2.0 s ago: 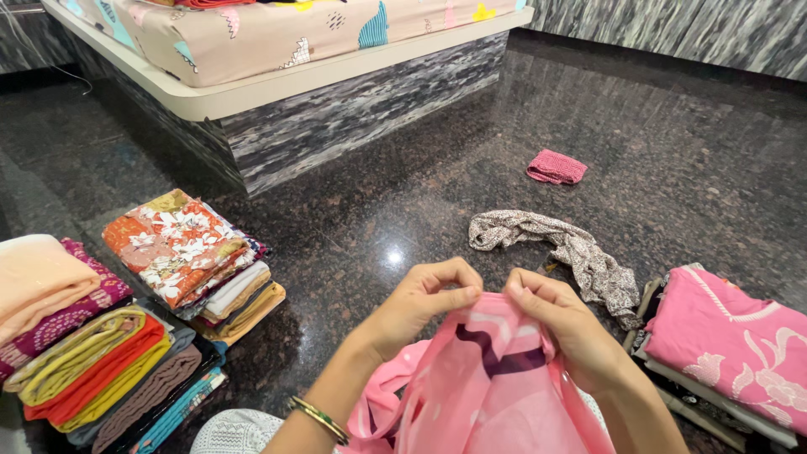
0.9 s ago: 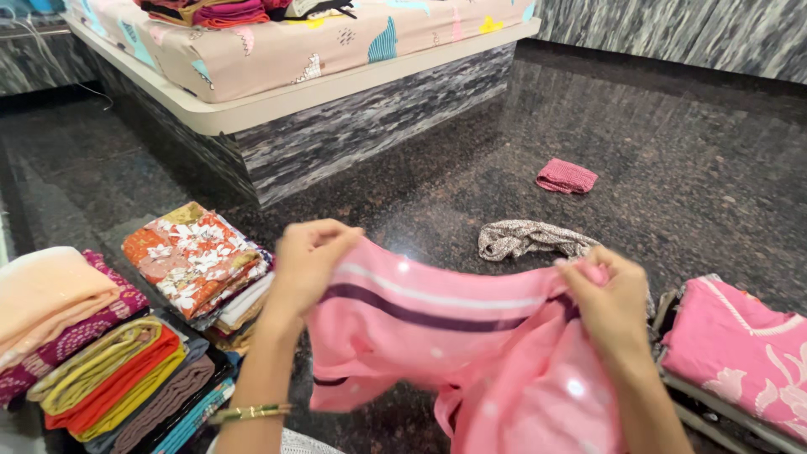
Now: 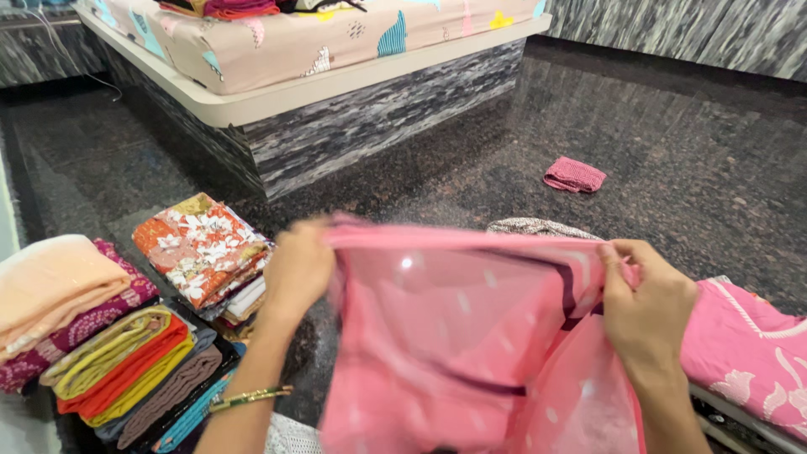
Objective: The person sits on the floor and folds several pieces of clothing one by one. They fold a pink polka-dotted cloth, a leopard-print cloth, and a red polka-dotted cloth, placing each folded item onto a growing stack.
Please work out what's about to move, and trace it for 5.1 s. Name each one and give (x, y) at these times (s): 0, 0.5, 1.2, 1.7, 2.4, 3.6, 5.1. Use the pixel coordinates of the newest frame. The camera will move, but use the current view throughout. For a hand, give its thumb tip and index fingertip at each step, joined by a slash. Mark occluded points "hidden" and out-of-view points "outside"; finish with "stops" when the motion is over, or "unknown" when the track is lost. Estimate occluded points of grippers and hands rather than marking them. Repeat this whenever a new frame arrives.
pink polka-dotted cloth: (479, 347) (493, 341) (457, 382) (471, 354) (435, 359) (479, 397) (392, 375)
left hand: (328, 231)/(329, 219) (361, 272)/(356, 277) (460, 291)/(462, 295) (402, 272)/(393, 280) (363, 249)/(361, 253) (404, 365)/(401, 367) (266, 301)/(275, 301)
right hand: (610, 248)/(614, 246) (674, 229)/(671, 228) (503, 298)/(509, 294) (601, 243)/(597, 237) (521, 282)/(534, 301) (560, 266)/(556, 276) (472, 254)/(488, 245)

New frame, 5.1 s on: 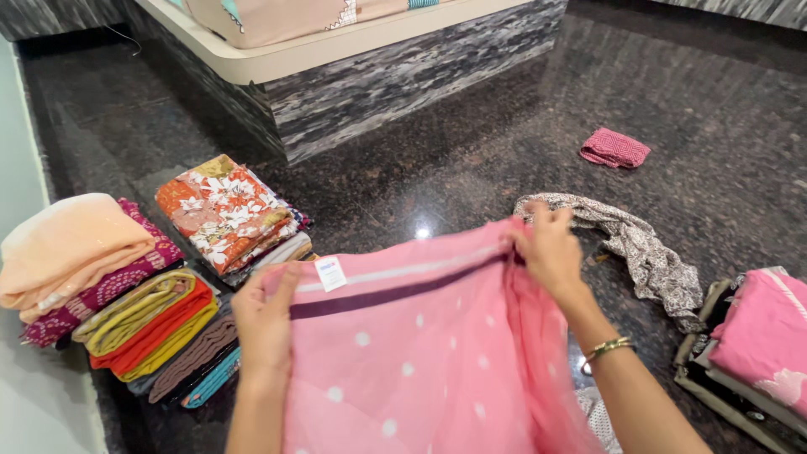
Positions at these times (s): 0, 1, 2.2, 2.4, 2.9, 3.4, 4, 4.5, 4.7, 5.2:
pink polka-dotted cloth: (422, 353) (519, 373) (488, 401) (451, 414) (460, 419) (392, 365) (400, 278) (405, 337) (418, 362) (443, 415)
left hand: (295, 266)/(303, 267) (475, 399)/(478, 391) (394, 341)/(401, 326) (376, 359)/(383, 342) (358, 372)/(365, 353) (250, 258)/(255, 249) (226, 114)/(244, 103) (252, 186)/(265, 188) (279, 208)/(275, 224) (462, 304)/(453, 315)
right hand: (515, 230)/(534, 221) (490, 399)/(486, 388) outside/(446, 453) (461, 397)/(474, 377) (474, 368)/(461, 342) (511, 248)/(505, 233) (608, 191)/(611, 169) (549, 291)/(542, 291) (497, 290)/(491, 289) (488, 320)/(478, 303)

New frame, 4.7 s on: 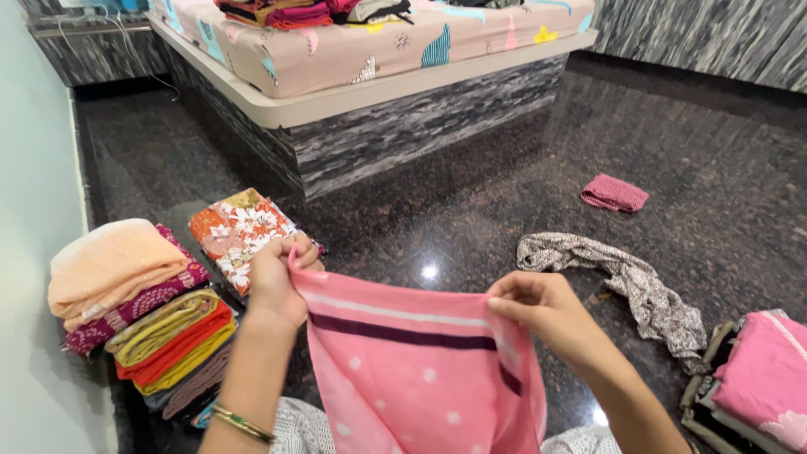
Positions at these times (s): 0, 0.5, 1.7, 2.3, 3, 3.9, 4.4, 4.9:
pink polka-dotted cloth: (422, 372) (445, 419) (418, 403) (469, 230) (422, 261) (458, 363) (419, 352) (395, 328)
left hand: (303, 233)/(299, 246) (462, 317)/(454, 328) (390, 266)/(383, 265) (360, 110)/(356, 107) (337, 135)/(335, 141) (483, 262)/(483, 270) (373, 218)/(380, 220) (268, 196)/(264, 192)
right hand: (492, 306)/(487, 307) (484, 333)/(476, 319) (488, 371)/(486, 373) (566, 148)/(567, 142) (573, 191)/(573, 172) (499, 269)/(487, 257) (598, 262)/(603, 258) (601, 258)/(595, 253)

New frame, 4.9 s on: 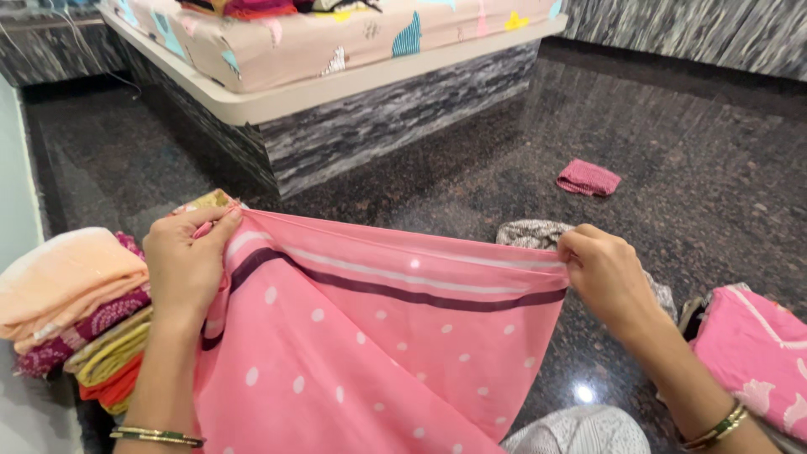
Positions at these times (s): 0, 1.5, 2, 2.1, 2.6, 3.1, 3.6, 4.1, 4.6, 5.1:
pink polka-dotted cloth: (372, 340) (452, 293) (462, 354) (465, 360) (485, 407) (449, 430) (445, 445) (452, 440) (436, 441) (398, 447)
left hand: (235, 213)/(231, 209) (306, 151)/(309, 164) (333, 221)/(336, 233) (366, 233)/(368, 245) (448, 278)/(433, 287) (432, 354)/(448, 375) (452, 401)/(452, 396) (454, 402)/(449, 394) (401, 344)/(403, 334) (349, 351)/(353, 339)
right hand: (573, 258)/(567, 254) (693, 244)/(690, 238) (671, 316)/(671, 293) (667, 310)/(664, 297) (669, 360)/(682, 355) (464, 409)/(470, 396) (475, 418)/(488, 404) (470, 415)/(482, 398) outside/(477, 446) (480, 450)/(477, 433)

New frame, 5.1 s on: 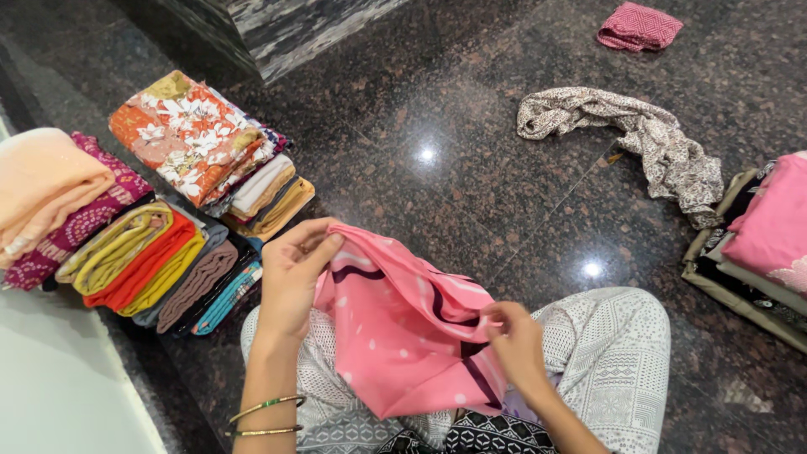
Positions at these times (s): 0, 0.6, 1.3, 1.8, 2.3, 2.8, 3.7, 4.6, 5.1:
pink polka-dotted cloth: (403, 328) (393, 232) outside (406, 51) (461, 222) (420, 330) (445, 372) (444, 377) (358, 224)
left hand: (338, 238)/(342, 225) (210, 134)/(207, 121) outside outside (145, 95)/(160, 88) (188, 224)/(198, 214) (452, 307)/(456, 299) (442, 359)/(448, 348) (227, 138)/(225, 121)
right hand: (489, 325)/(486, 311) (559, 143)/(564, 139) outside outside outside (689, 258)/(701, 247) (468, 315)/(484, 298) (494, 301)/(461, 283) (452, 83)/(472, 65)

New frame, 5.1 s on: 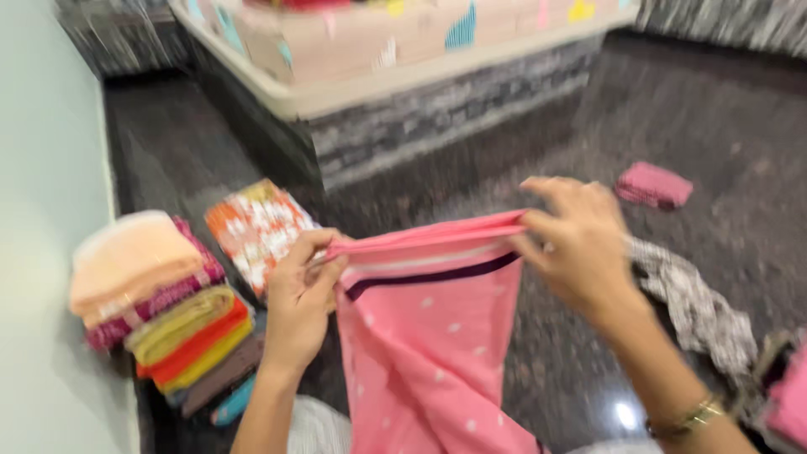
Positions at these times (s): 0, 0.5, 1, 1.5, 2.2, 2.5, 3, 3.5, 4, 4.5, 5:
pink polka-dotted cloth: (429, 340) (474, 228) (512, 305) (558, 273) (610, 277) (652, 246) (546, 299) (496, 284) (444, 330) (468, 336) (509, 357)
left hand: (341, 258)/(342, 246) (416, 137)/(414, 134) (479, 165)/(476, 148) (496, 283)/(503, 240) (549, 335)/(539, 290) (474, 345)/(478, 324) (363, 301)/(346, 281) (353, 282)/(356, 275) (368, 379)/(367, 377) (425, 380)/(412, 345) (456, 360)/(445, 337)
right hand: (514, 239)/(530, 228) (604, 157)/(634, 148) (515, 180)/(521, 163) (572, 106)/(587, 87) (601, 68)/(642, 82) outside outside (658, 281)/(651, 271) (598, 366)/(597, 360) (576, 344)/(591, 351) (609, 354)/(622, 369)

